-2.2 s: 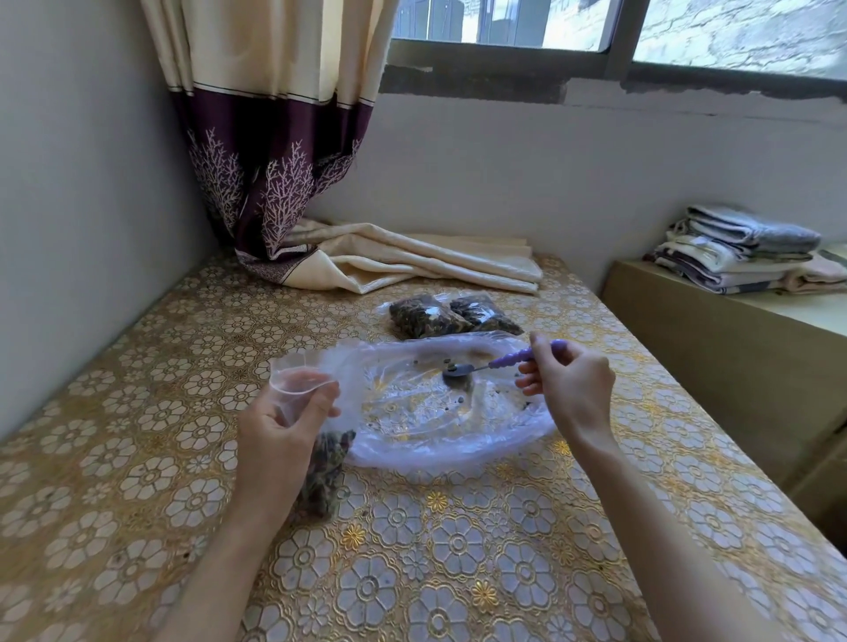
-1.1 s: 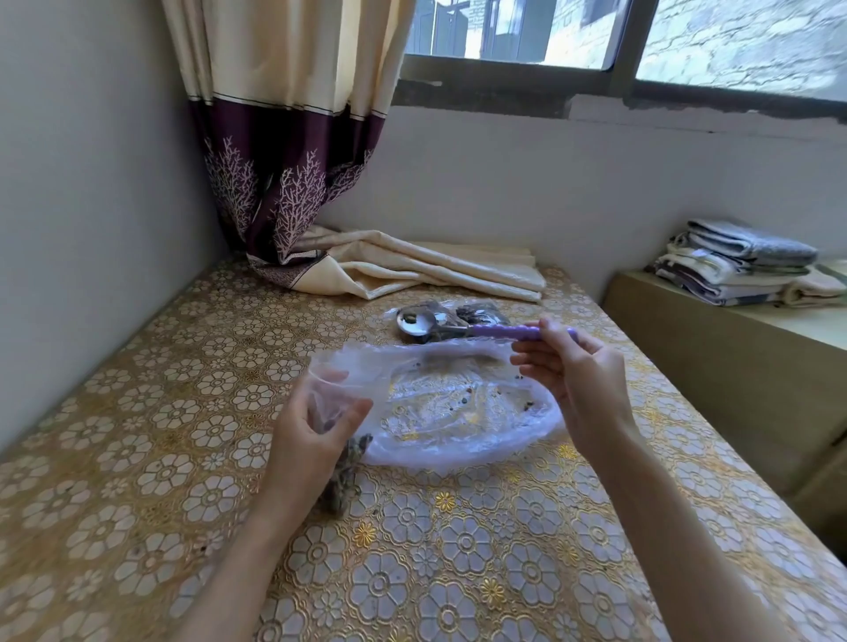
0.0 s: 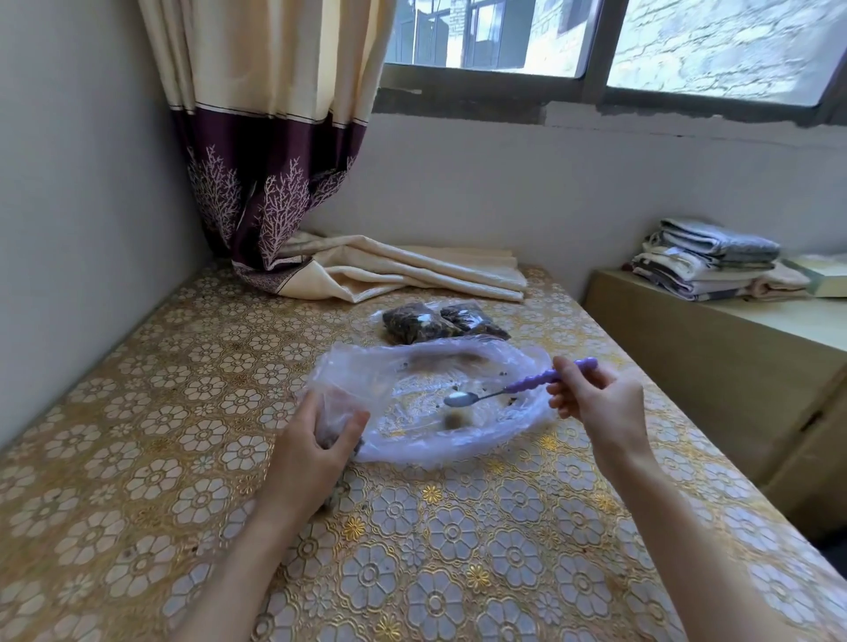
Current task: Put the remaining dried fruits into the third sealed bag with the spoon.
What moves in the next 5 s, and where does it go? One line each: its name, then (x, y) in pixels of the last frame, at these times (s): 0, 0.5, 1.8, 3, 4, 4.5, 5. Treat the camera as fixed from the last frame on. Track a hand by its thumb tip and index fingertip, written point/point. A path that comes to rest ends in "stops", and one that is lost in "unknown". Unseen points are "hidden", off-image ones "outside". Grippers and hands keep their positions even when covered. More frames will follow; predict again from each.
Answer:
spoon with purple handle: (520, 387) (575, 417) (557, 409) (563, 394) (558, 388) (534, 393) (528, 377)
small open zip bag of dried fruit: (343, 421) (369, 452) (384, 453) (377, 455) (378, 455) (378, 453) (372, 457)
left hand: (372, 416)/(344, 420) (399, 439)/(388, 431) (412, 452)/(391, 460) (409, 444)/(395, 446) (409, 446)/(397, 449) (411, 444)/(395, 447) (409, 441)/(384, 444)
right hand: (558, 358)/(550, 374) (621, 371)/(612, 404) (567, 405)/(567, 404) (589, 374)/(578, 392) (582, 372)/(575, 383) (566, 389)/(563, 390) (574, 372)/(560, 374)

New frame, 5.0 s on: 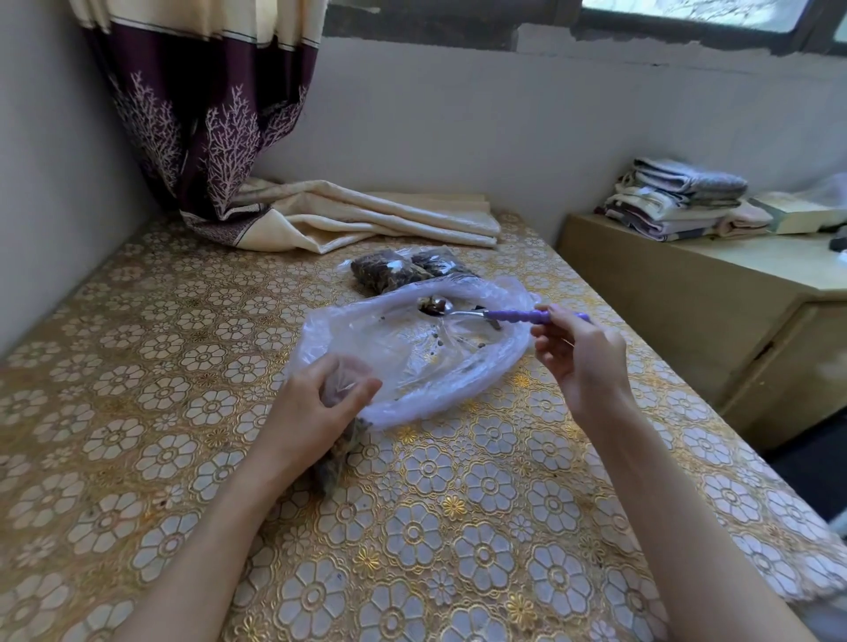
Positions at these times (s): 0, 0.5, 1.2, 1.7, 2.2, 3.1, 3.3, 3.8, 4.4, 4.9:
spoon with purple handle: (500, 315) (440, 336) (539, 336) (541, 332) (523, 319) (541, 338) (543, 342) (548, 334) (535, 319) (537, 333)
left hand: (381, 383)/(357, 389) (389, 383)/(369, 362) (388, 392)/(370, 354) (390, 396)/(361, 395) (393, 399)/(350, 410) (394, 402)/(360, 404) (395, 405)/(370, 393) (396, 405)/(369, 401) (399, 404)/(381, 386) (398, 404)/(380, 384)
right hand: (546, 308)/(532, 310) (496, 336)/(476, 324) (573, 302)/(565, 327) (574, 305)/(566, 324) (538, 300)/(529, 314) (576, 337)/(571, 335) (580, 338)/(574, 337) (584, 313)/(573, 328) (564, 302)/(552, 318) (569, 331)/(564, 326)

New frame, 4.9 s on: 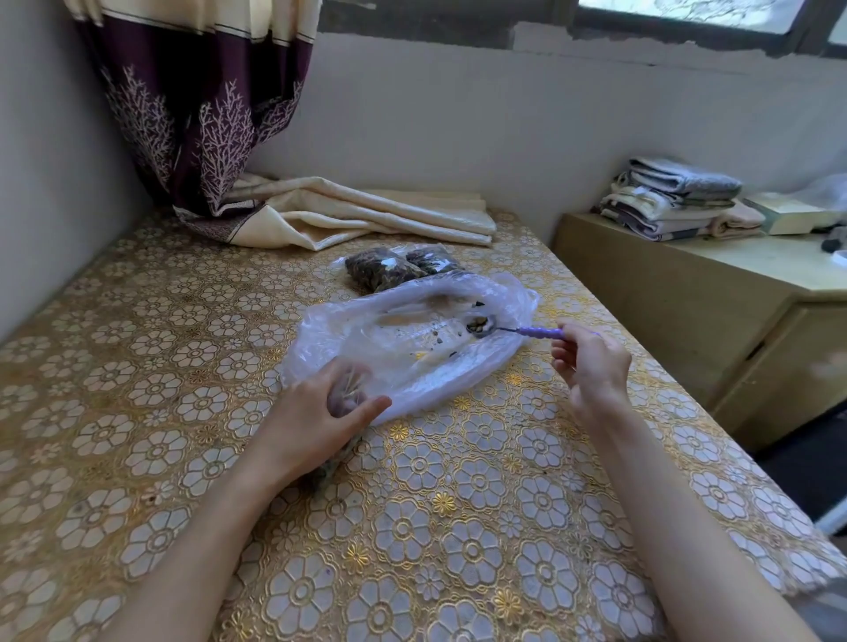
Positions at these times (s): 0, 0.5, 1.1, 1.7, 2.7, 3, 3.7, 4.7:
spoon with purple handle: (529, 331) (510, 315) (411, 327) (507, 274) (526, 317) (545, 299) (540, 313) (476, 347)
small open zip bag of dried fruit: (345, 401) (343, 399) (326, 409) (301, 355) (295, 368) (296, 363) (300, 366) (363, 376)
left hand: (388, 401)/(372, 381) (385, 394)/(372, 374) (365, 355)/(353, 342) (319, 299)/(311, 298) (327, 351)/(302, 332) (331, 365)/(297, 324) (339, 375)/(295, 326) (397, 399)/(354, 328)
right hand: (561, 329)/(556, 324) (555, 307)/(546, 308) (465, 323)/(449, 315) (555, 260)/(541, 262) (541, 267)/(533, 280) (562, 246)/(556, 264) (558, 267)/(553, 278) (506, 308)/(501, 323)

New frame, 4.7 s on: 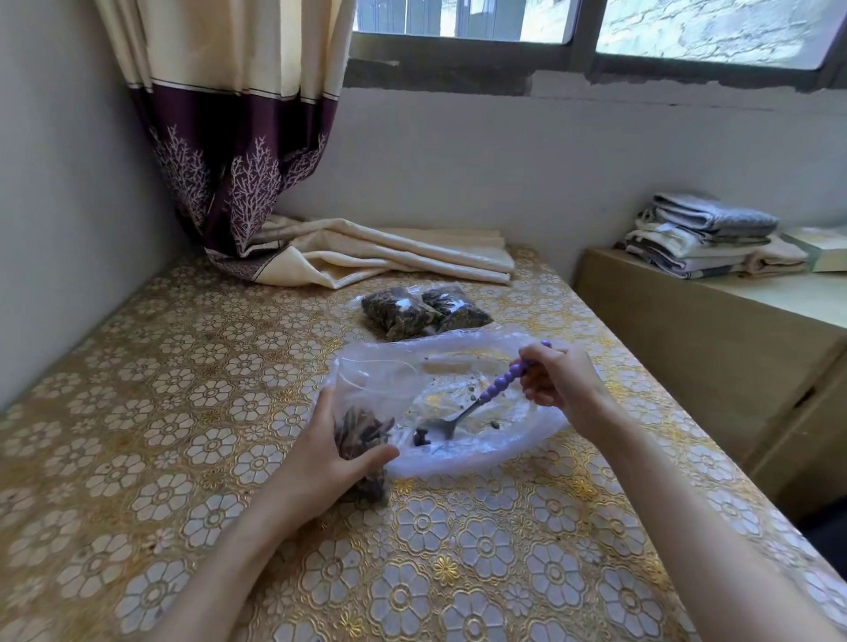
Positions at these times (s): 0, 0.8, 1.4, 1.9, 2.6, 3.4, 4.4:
spoon with purple handle: (487, 394) (461, 322) (564, 371) (523, 393) (509, 315) (474, 354) (470, 388)
small open zip bag of dried fruit: (368, 425) (368, 428) (369, 422) (368, 423) (368, 421) (348, 417) (342, 413)
left hand: (400, 452)/(363, 373) (399, 471)/(368, 398) (400, 472)/(369, 399) (400, 471)/(369, 396) (399, 472)/(368, 395) (368, 444)/(355, 399) (370, 437)/(354, 393)
right hand: (519, 355)/(513, 370) (514, 289)/(497, 296) (597, 327)/(593, 349) (563, 358)/(553, 374) (567, 285)/(556, 302) (514, 327)/(502, 333) (498, 337)/(492, 363)

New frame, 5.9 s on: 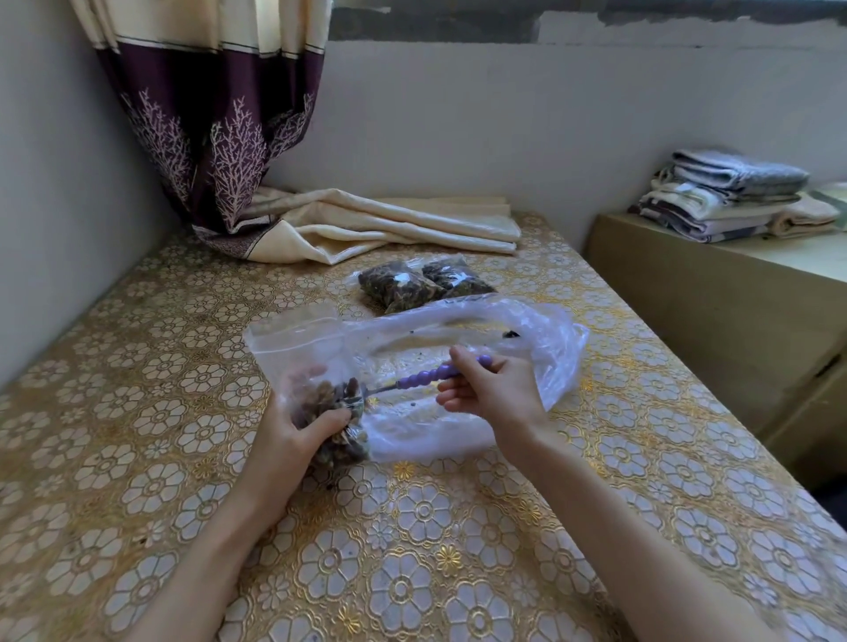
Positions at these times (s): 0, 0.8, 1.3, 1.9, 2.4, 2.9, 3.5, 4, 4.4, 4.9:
spoon with purple handle: (413, 381) (475, 283) (433, 327) (550, 340) (603, 391) (609, 395) (532, 289) (556, 275) (574, 267) (461, 416)
small open zip bag of dried fruit: (314, 390) (344, 402) (346, 416) (236, 365) (249, 368) (237, 376) stops
large translucent plastic bag: (457, 375) (457, 375) (457, 375) (457, 375) (457, 375) (445, 383) (462, 372) (481, 396) (469, 405) (510, 366)
left hand: (355, 416)/(337, 365) (376, 423)/(353, 383) (364, 407)/(353, 380) (260, 352)/(265, 353) (254, 363)/(196, 329) (352, 386)/(305, 339) (351, 356)/(367, 294) (390, 370)/(365, 353) (368, 395)/(344, 351) (408, 263)/(424, 235)
right hand: (448, 346)/(436, 378) (549, 251)/(523, 278) (492, 299)/(475, 304) (619, 288)/(597, 319) (613, 311)/(613, 329) (540, 331)/(572, 332) (527, 282)/(497, 290) (540, 286)/(519, 271) (545, 278)/(568, 221) (409, 329)/(404, 334)

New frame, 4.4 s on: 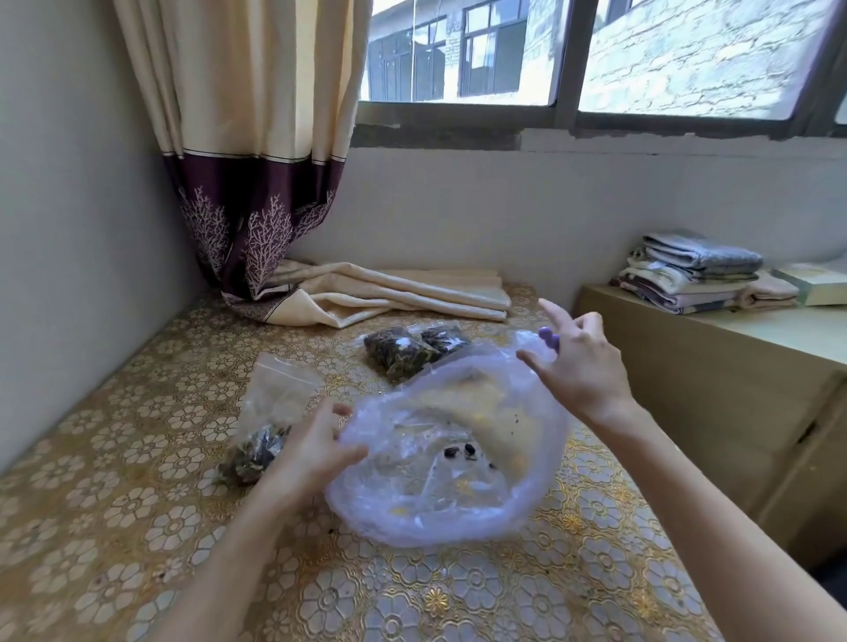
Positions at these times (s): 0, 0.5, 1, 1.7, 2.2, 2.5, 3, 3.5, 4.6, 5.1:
spoon with purple handle: (547, 338) (449, 466) (468, 453) (517, 448) (569, 458) (518, 342) (615, 429) (542, 401) (519, 455) (519, 456)
large translucent plastic bag: (450, 447) (469, 413) (474, 420) (424, 433) (413, 449) (422, 433) (441, 458) (428, 459) (423, 468) (423, 468)
left hand: (369, 446)/(349, 406) (407, 332)/(420, 311) (391, 384)/(397, 386) (353, 372)/(367, 367) (384, 411)/(343, 364) (354, 408)/(349, 369) (362, 421)/(362, 370) (460, 479)/(444, 440) (461, 526)/(423, 438) (381, 439)/(376, 410)
right hand: (522, 346)/(540, 300) (407, 387)/(402, 391) (420, 338)/(427, 378) (461, 364)/(455, 389) (475, 418)/(500, 391) (531, 358)/(507, 340) (562, 335)/(557, 364) (576, 345)/(538, 396) (533, 420)/(519, 457) (525, 420)/(514, 459)

